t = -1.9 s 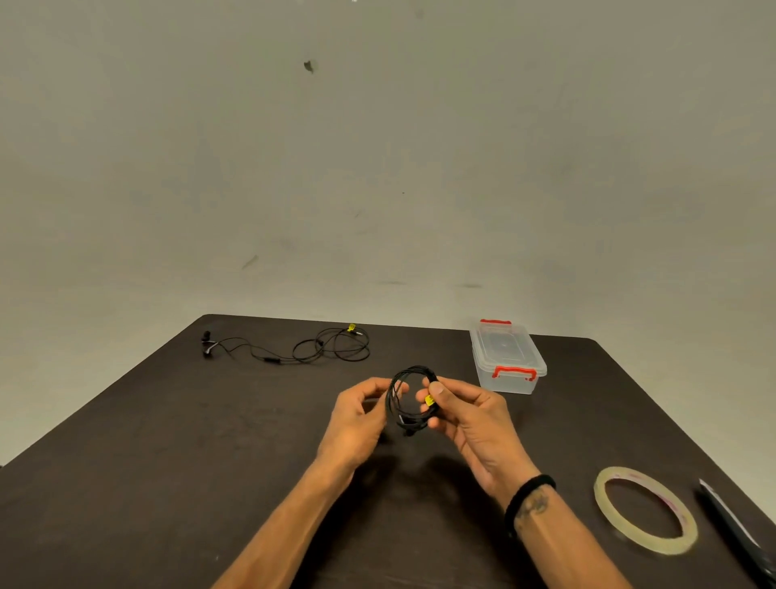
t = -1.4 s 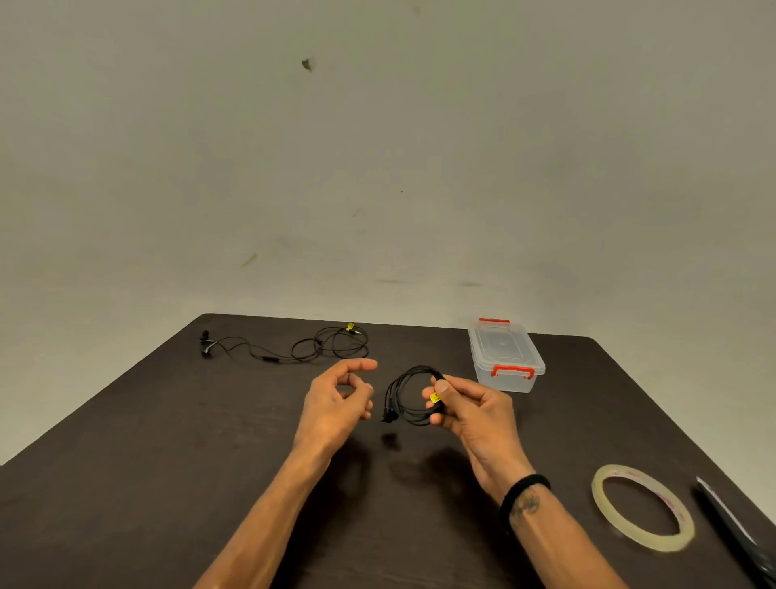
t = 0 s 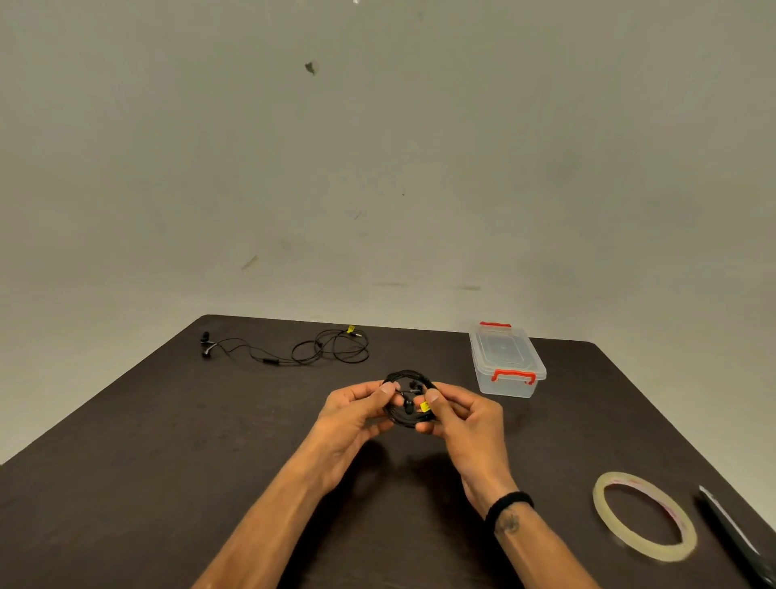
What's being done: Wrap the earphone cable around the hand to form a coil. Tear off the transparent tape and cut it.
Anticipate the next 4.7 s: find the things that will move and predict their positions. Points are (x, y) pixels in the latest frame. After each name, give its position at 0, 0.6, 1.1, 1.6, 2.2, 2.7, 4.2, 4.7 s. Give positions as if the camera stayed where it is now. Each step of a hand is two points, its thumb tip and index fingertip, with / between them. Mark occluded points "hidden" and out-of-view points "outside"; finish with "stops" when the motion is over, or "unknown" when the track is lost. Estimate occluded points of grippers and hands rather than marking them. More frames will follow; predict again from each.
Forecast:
black earphones with yellow tag: (410, 398) (415, 400) (411, 389) (376, 422) (214, 529) (214, 538) stops
roll of transparent tape: (644, 516) (644, 516) (644, 516) (644, 516) (644, 516) (644, 516) (586, 479) (499, 443)
left hand: (395, 389)/(405, 393) (407, 404)/(402, 404) (387, 385)/(390, 366) (348, 412)/(359, 403) (201, 492)/(209, 496) (187, 441)/(204, 454) (544, 497)/(526, 444) (481, 455)/(470, 413)
right hand: (431, 395)/(425, 383) (439, 389)/(435, 379) (431, 396)/(423, 393) (399, 413)/(398, 409) (239, 520)/(250, 516) (249, 502)/(270, 504) (594, 489)/(585, 483) (525, 433)/(508, 425)

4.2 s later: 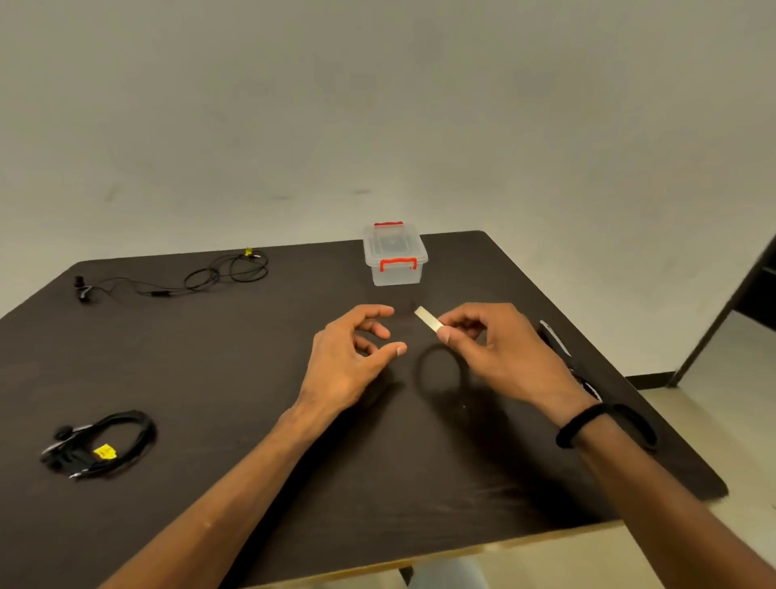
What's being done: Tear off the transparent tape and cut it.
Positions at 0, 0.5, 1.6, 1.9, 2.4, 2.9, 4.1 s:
roll of transparent tape: (439, 325) (371, 315) (369, 325) (372, 328) (374, 329) (378, 305) (387, 325)
left hand: (405, 347)/(391, 309) (356, 328)/(347, 295) (352, 335)/(346, 304) (348, 334)/(348, 310) (344, 330)/(350, 313) (352, 318)/(361, 312) (349, 310)/(367, 306)
right hand: (442, 331)/(437, 328) (386, 299)/(372, 296) (383, 326)/(367, 323) (383, 329)/(367, 324) (386, 329)/(369, 328) (387, 335)/(375, 321) (407, 304)/(403, 287)

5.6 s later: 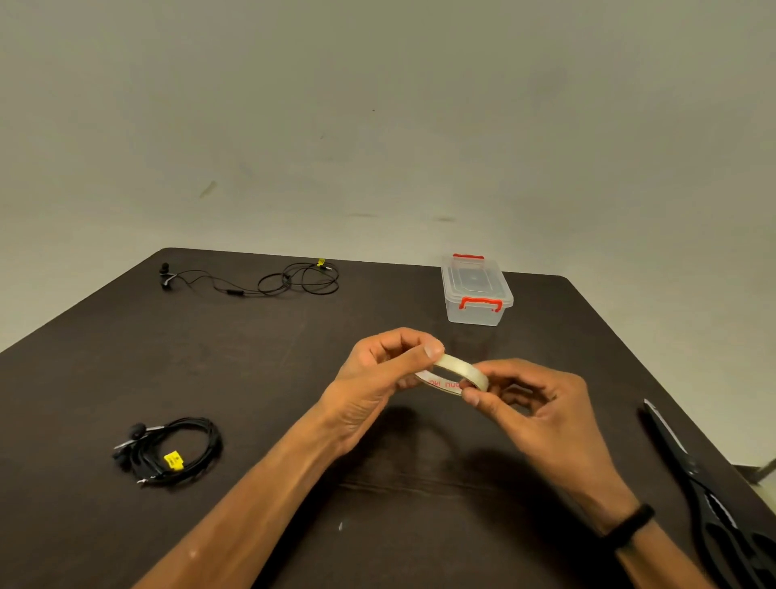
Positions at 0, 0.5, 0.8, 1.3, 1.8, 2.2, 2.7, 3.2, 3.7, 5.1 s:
roll of transparent tape: (451, 374) (451, 356) (447, 344) (443, 361) (451, 362) (455, 359) (456, 355) (462, 358) stops
left hand: (441, 352)/(445, 352) (434, 338)/(453, 345) (436, 348)/(455, 337) (430, 357)/(452, 357) (429, 370)/(462, 358) (435, 372)/(461, 356) (433, 353)/(454, 351) (443, 363)/(463, 345) (451, 364)/(474, 349) (439, 359)/(465, 363)
right hand: (468, 401)/(465, 372) (445, 404)/(452, 375) (425, 395)/(442, 352) (419, 396)/(458, 317) (426, 395)/(464, 317) (431, 397)/(469, 318) (434, 389)/(476, 314) (491, 353)/(488, 317) (494, 354)/(486, 327) (493, 354)/(483, 334)

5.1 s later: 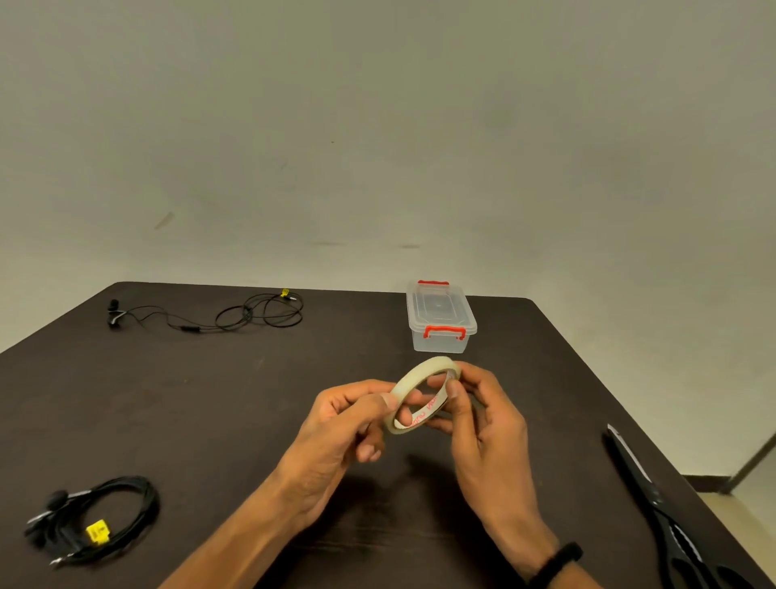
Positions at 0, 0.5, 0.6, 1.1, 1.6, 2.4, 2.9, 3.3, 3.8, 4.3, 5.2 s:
roll of transparent tape: (423, 395) (409, 406) (408, 404) (419, 391) (416, 388) (412, 395) (401, 410) (403, 412) (409, 405) (420, 403) (421, 411)
left hand: (392, 400)/(421, 402) (392, 397)/(411, 409) (390, 397)/(407, 410) (390, 402)/(408, 412) (392, 395)/(411, 405) (391, 399)/(409, 397) (387, 403)/(400, 415) (394, 408)/(403, 423) (391, 404)/(413, 404) (384, 403)/(414, 405) (403, 415)/(427, 407)
right hand: (451, 390)/(441, 368) (442, 400)/(438, 363) (438, 402)/(437, 364) (445, 396)/(451, 367) (441, 401)/(452, 364) (428, 411)/(440, 373) (425, 418)/(426, 389) (414, 423)/(421, 404) (434, 410)/(441, 385) (455, 392)/(464, 386) (449, 408)/(453, 371)

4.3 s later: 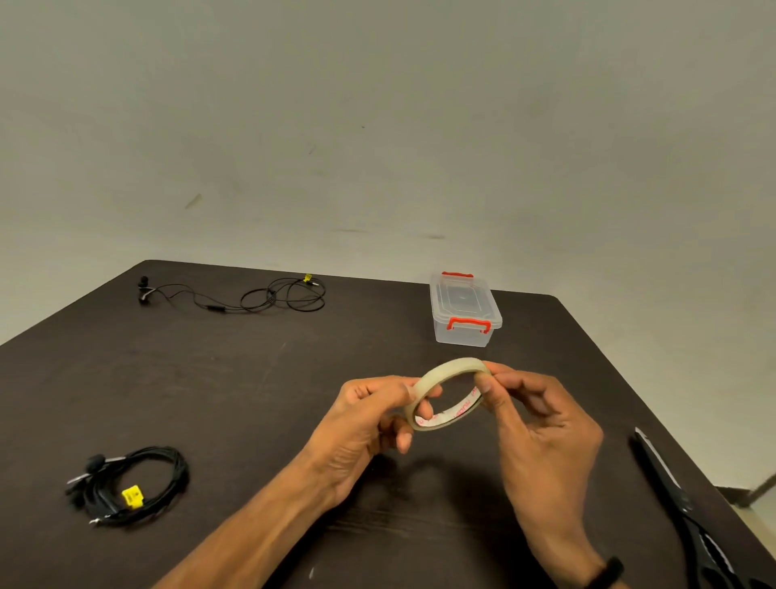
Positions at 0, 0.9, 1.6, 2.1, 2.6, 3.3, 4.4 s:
roll of transparent tape: (447, 393) (449, 402) (454, 403) (457, 400) (460, 394) (460, 396) (460, 403)
left hand: (413, 391)/(442, 395) (432, 404)/(456, 398) (430, 404)/(453, 395) (428, 404)/(452, 399) (437, 407)/(453, 393) (441, 412)/(456, 392) (423, 404)/(448, 396)
right hand: (483, 385)/(494, 379) (477, 401)/(482, 363) (487, 397)/(488, 369) (488, 389)/(483, 376) (484, 383)/(475, 381) (462, 397)/(476, 369) (476, 399)/(478, 357)

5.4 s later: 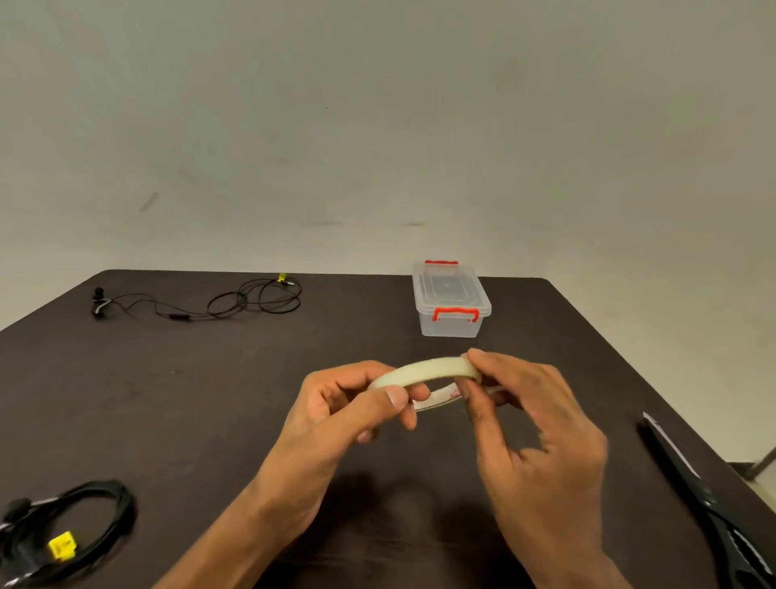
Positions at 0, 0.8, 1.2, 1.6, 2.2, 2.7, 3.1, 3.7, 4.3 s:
roll of transparent tape: (426, 383) (410, 398) (404, 401) (402, 401) (411, 397) (415, 394) (448, 375) (431, 389) (574, 455)
left hand: (401, 393)/(424, 404) (405, 399)/(411, 395) (409, 398)/(413, 410) (407, 404)/(424, 396) (406, 401)/(426, 401) (400, 392)/(411, 368) (408, 392)/(405, 379) (397, 410)/(391, 414) (494, 475)/(482, 482)
right hand: (470, 388)/(481, 355) (440, 400)/(446, 367) (434, 408)/(436, 375) (443, 404)/(442, 376) (447, 402)/(451, 371) (440, 408)/(441, 382) (446, 409)/(446, 390) (436, 421)/(431, 403) (623, 507)/(616, 490)

